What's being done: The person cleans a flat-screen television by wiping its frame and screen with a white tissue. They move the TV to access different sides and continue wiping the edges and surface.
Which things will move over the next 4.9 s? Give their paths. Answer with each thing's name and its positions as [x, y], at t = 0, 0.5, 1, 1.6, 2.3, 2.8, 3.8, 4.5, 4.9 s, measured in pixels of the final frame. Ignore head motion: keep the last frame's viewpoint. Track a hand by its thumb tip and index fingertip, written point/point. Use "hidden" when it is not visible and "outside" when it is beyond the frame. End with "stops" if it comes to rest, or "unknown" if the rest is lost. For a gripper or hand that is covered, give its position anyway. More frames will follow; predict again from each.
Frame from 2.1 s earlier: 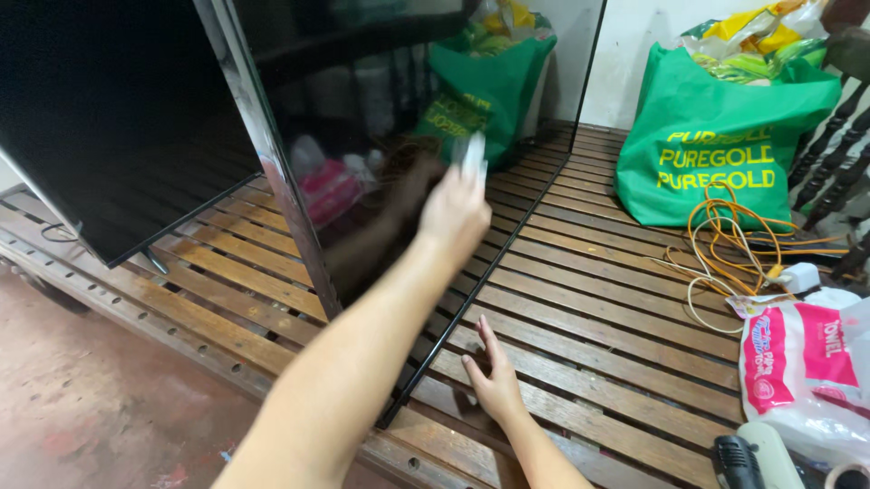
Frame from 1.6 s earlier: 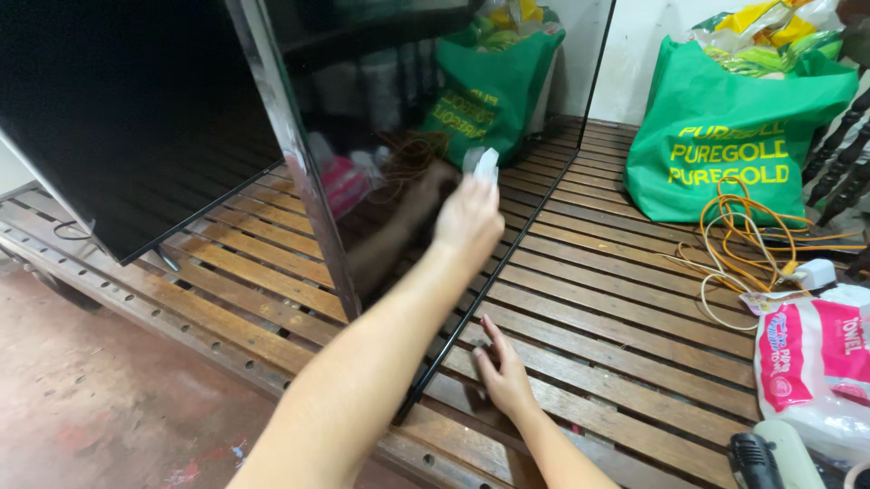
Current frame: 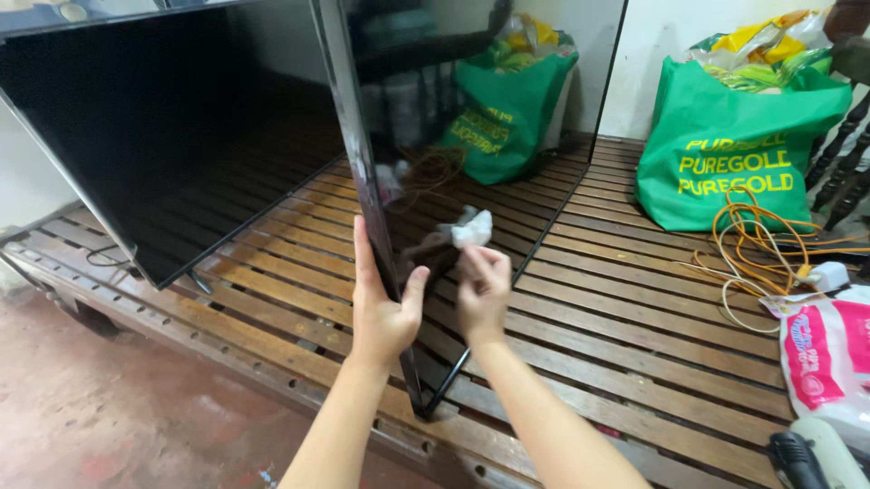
white tissue: [473, 230] [486, 260] [497, 219] [440, 240] [439, 379] [447, 382] [485, 344] [453, 428] [469, 350]
glossy black flat-screen TV: [476, 160] [478, 157] [478, 153] [480, 153] [481, 165] [484, 169] [482, 174] stops
left hand: [422, 269]/[352, 217] [425, 266]/[360, 220] [424, 272]/[377, 224] [417, 272]/[378, 227] [417, 292]/[384, 249] [432, 369]/[411, 324] [441, 372]/[416, 324] stops
right hand: [465, 264]/[470, 239] [467, 288]/[475, 265] [480, 244]/[488, 227] [439, 259]/[432, 244] [437, 404]/[435, 398] [458, 401]/[443, 392] [476, 370]/[480, 353] [463, 436]/[449, 415] [454, 376]/[460, 357]

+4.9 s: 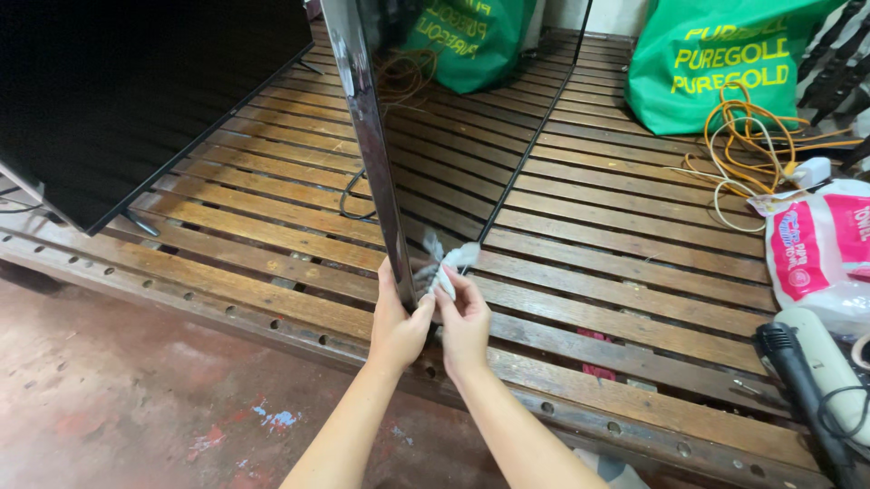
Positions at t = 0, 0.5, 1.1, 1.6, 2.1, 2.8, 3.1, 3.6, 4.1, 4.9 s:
white tissue: [454, 266] [465, 223] [487, 201] [486, 206] [484, 183] [464, 248] [464, 163] [491, 92] [493, 142] [492, 78]
glossy black flat-screen TV: [462, 65] [457, 67] [458, 61] [450, 65] [451, 63] [462, 46] [453, 65] [446, 37] [464, 1] outside
left hand: [428, 295]/[396, 247] [428, 296]/[397, 247] [427, 296]/[395, 247] [423, 297]/[392, 253] [426, 294]/[391, 246] [435, 284]/[375, 236] [492, 273]/[505, 224] [476, 193]/[486, 137] outside outside
right hand: [441, 293]/[445, 274] [452, 249]/[456, 234] [472, 219]/[476, 204] [473, 217]/[473, 206] [474, 197]/[479, 184] [450, 261]/[454, 246] [453, 210]/[458, 180] [477, 137]/[480, 108] [480, 154]/[485, 142] [460, 64]/[461, 64]

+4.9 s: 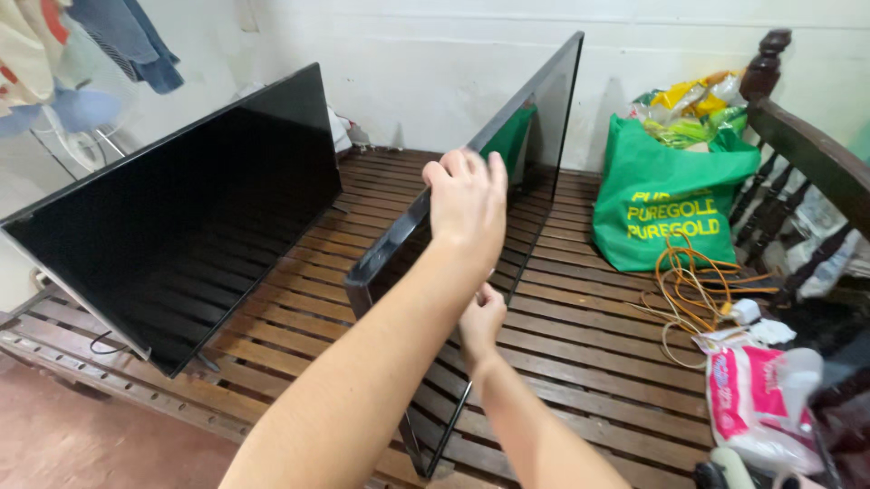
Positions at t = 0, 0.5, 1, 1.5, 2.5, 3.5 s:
white tissue: [483, 292] [468, 300] [507, 323] [501, 299] [491, 355] [481, 393]
glossy black flat-screen TV: [492, 251] [505, 213] [530, 215] [538, 206] [542, 207] [543, 199]
left hand: [485, 202]/[486, 156] [458, 233]/[471, 176] [512, 223]/[513, 163] [515, 213]/[529, 153] [503, 216]/[523, 158] [511, 217]/[539, 158]
right hand: [462, 286]/[463, 280] [463, 309]/[466, 291] [504, 327]/[508, 317] [488, 327]/[496, 308] [479, 361]/[485, 357] [474, 398]/[476, 392]

